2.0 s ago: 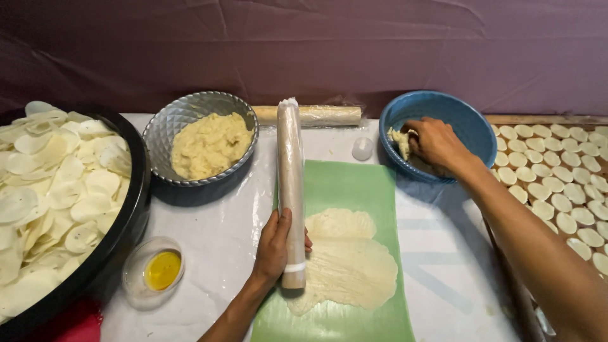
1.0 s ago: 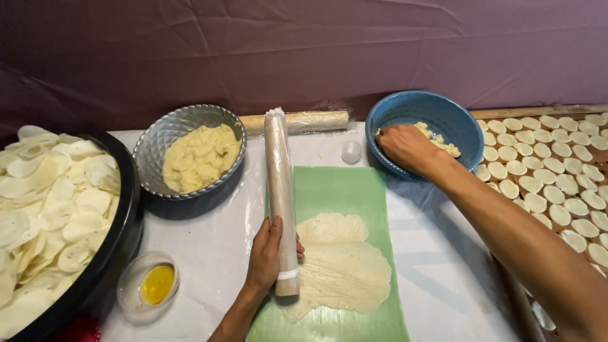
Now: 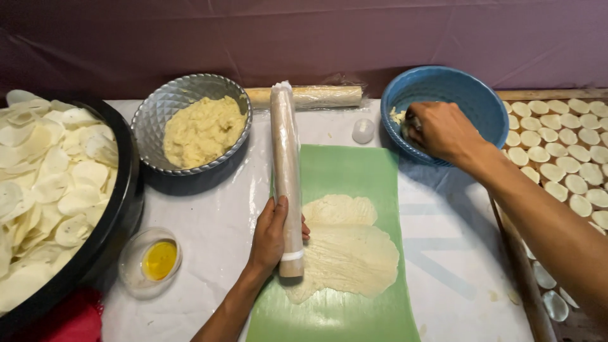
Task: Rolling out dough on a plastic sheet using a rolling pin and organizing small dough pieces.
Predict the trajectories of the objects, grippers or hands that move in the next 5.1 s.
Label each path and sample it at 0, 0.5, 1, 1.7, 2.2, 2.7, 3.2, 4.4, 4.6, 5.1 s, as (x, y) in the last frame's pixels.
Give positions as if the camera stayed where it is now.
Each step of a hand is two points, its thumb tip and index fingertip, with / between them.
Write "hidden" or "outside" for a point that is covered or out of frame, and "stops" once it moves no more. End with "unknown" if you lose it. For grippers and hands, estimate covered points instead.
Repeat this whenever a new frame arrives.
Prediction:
plastic-wrapped wooden rolling pin: (287, 180) (286, 182) (287, 178) (288, 175) (347, 218) (348, 217) (348, 206) (356, 236) (358, 238) (368, 258)
green plastic sheet: (336, 239) (336, 239) (336, 239) (336, 239) (336, 239) (336, 239) (336, 239) (336, 239) (338, 243) (354, 266)
flattened sheet of dough: (342, 248) (342, 248) (342, 248) (342, 248) (342, 248) (342, 248) (342, 248) (342, 248) (346, 250) (364, 271)
small pinch of dough: hidden hidden (416, 167) (378, 221) hidden hidden hidden hidden hidden hidden
left hand: (280, 198)/(293, 208) (281, 198)/(294, 209) (285, 199)/(297, 201) (285, 198)/(299, 201) (312, 239)/(314, 208) (341, 218)/(327, 186) (338, 196)/(326, 162) (327, 247)/(327, 216) (331, 251)/(334, 220) (347, 275)/(346, 238)
right hand: (412, 130)/(416, 121) (429, 139)/(439, 137) (419, 174)/(421, 156) (402, 261)/(384, 239) (433, 245)/(436, 230) (404, 216)/(408, 184) (403, 195)/(410, 167) (411, 340)/(386, 300) outside/(395, 320) (442, 324)/(435, 288)

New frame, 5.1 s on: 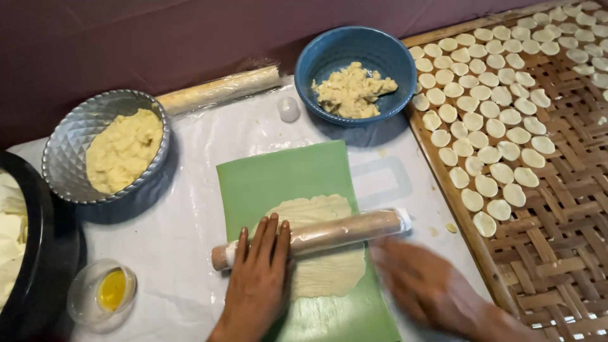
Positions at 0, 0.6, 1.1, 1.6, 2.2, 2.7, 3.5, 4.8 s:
plastic-wrapped wooden rolling pin: (312, 238) (305, 194) (310, 239) (309, 197) (311, 179) (244, 137) (227, 155) (223, 156)
green plastic sheet: (297, 245) (297, 245) (297, 245) (297, 245) (304, 250) (310, 242) (316, 240) (316, 240)
left hand: (294, 260)/(285, 225) (298, 167)/(264, 140) (310, 273)/(288, 226) (296, 177)/(270, 147) (268, 211)/(260, 200) (202, 176)/(256, 193) (213, 182)/(242, 191) (217, 183)/(235, 204)
right hand: (389, 285)/(376, 253) (348, 162)/(356, 148) (373, 259)/(368, 220) (355, 183)/(357, 150) (378, 280)/(381, 257) (382, 260)/(382, 273) (330, 106)/(324, 101) (347, 107)/(340, 104)

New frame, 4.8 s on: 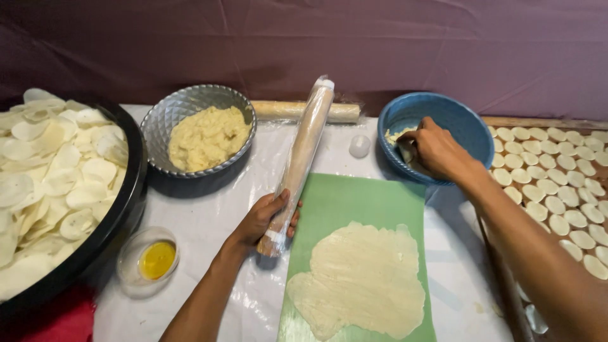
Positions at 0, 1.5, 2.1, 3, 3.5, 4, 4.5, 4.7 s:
plastic-wrapped wooden rolling pin: (298, 166) (302, 164) (302, 165) (303, 157) (300, 159) (302, 171) (305, 182) (310, 180)
green plastic sheet: (359, 266) (359, 266) (359, 266) (359, 266) (359, 266) (362, 277) (364, 279) (367, 280)
flattened sheet of dough: (361, 281) (361, 281) (361, 281) (361, 281) (361, 281) (361, 290) (366, 292) (368, 295)
small lump of dough: hidden hidden hidden (359, 238) (307, 245) (314, 258) stops
left hand: (287, 189)/(295, 212) (290, 187)/(296, 209) (291, 194)/(301, 207) (301, 194)/(309, 197) (301, 195)/(310, 198) (302, 203)/(306, 207) (306, 218)/(299, 222) (309, 216)/(305, 218)
right hand: (409, 152)/(402, 148) (434, 153)/(434, 149) (446, 170)/(421, 146) (362, 252)/(368, 229) (333, 279)/(310, 247) (417, 255)/(439, 235) (413, 215)/(428, 203) (419, 212)/(431, 195)

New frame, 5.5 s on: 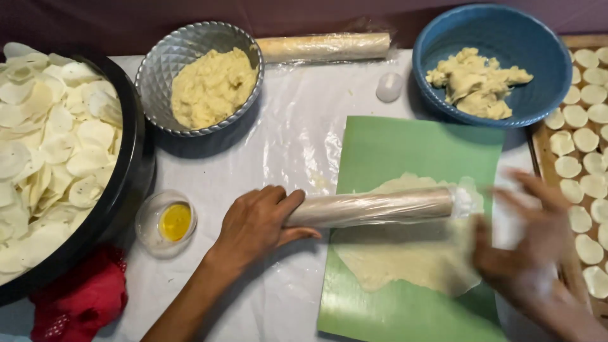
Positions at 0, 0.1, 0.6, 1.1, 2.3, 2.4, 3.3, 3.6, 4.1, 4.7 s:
plastic-wrapped wooden rolling pin: (356, 210) (351, 210) (344, 211) (348, 216) (349, 221) (346, 225) (359, 271) (354, 270) (360, 256) (361, 208)
green plastic sheet: (413, 228) (413, 228) (413, 228) (413, 228) (413, 228) (413, 228) (405, 237) (398, 244) (408, 245) (408, 245)
flattened sheet of dough: (407, 236) (407, 236) (407, 236) (407, 236) (407, 236) (407, 236) (398, 237) (393, 244) (399, 263) (399, 263)
left hand: (318, 236)/(299, 198) (324, 233)/(304, 195) (317, 217)/(314, 179) (324, 219)/(310, 177) (312, 193)/(302, 162) (310, 200)/(303, 167) (286, 283)/(294, 246) (290, 281)/(297, 247) (312, 261)/(313, 227) (331, 195)/(312, 156)
right hand: (481, 216)/(496, 187) (415, 211)/(426, 172) (393, 204)/(408, 162) (394, 206)/(412, 164) (387, 216)/(398, 174) (384, 229)/(395, 186) (472, 196)/(501, 177) (480, 181)/(481, 178) (458, 261)/(468, 213) (381, 211)/(396, 167)

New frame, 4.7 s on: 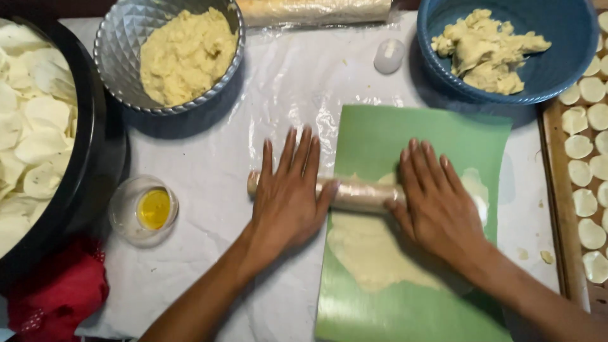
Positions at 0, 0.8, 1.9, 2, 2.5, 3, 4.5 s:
plastic-wrapped wooden rolling pin: (367, 197) (370, 246) (371, 205) (371, 217) (371, 195) (371, 215) (374, 240)
flattened sheet of dough: (399, 231) (399, 231) (399, 231) (399, 231) (399, 231) (399, 231) (403, 215)
left hand: (334, 183)/(313, 138) (320, 261)/(323, 226) (333, 197)/(312, 151) (332, 224)/(315, 179) (330, 173)/(311, 132) (328, 215)/(314, 170) (316, 251)/(315, 216)
right hand: (389, 200)/(408, 151) (394, 220)/(407, 163) (394, 209)/(407, 159) (397, 235)/(410, 185) (398, 175)/(409, 130) (422, 215)/(424, 166) outside/(437, 317)

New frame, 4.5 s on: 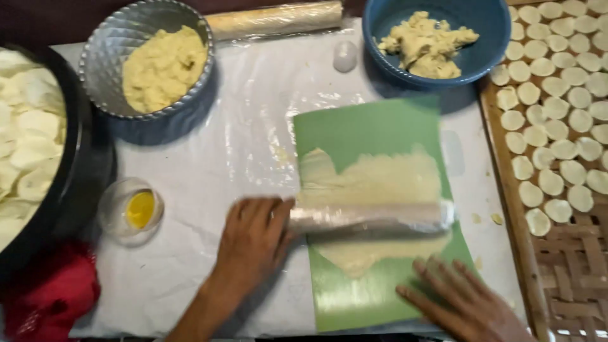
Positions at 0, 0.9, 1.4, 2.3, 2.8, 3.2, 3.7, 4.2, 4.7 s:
plastic-wrapped wooden rolling pin: (344, 218) (361, 223) (365, 260) (369, 273) (380, 297) (323, 215) (239, 165) (201, 86) (214, 84)
green plastic sheet: (378, 214) (382, 208) (382, 208) (382, 208) (382, 208) (374, 215) (324, 194) (315, 146) (312, 143)
flattened sheet of dough: (377, 203) (379, 210) (379, 210) (379, 210) (379, 210) (368, 225) (319, 199) (311, 153) (304, 148)
left hand: (293, 231)/(290, 199) (316, 189)/(296, 152) (315, 268)/(306, 232) (323, 242)/(299, 197) (319, 315)/(313, 276) (279, 272)/(259, 246) (247, 223)/(244, 218) (236, 167)/(220, 165) (239, 156)/(223, 159)
right hand: (425, 327)/(404, 286) (402, 212)/(441, 162) (404, 293)/(428, 234) (401, 258)/(424, 206) (495, 265)/(504, 229) (449, 203)/(455, 201) (390, 169)/(385, 176) (398, 117)/(399, 122) (428, 81)/(438, 47)

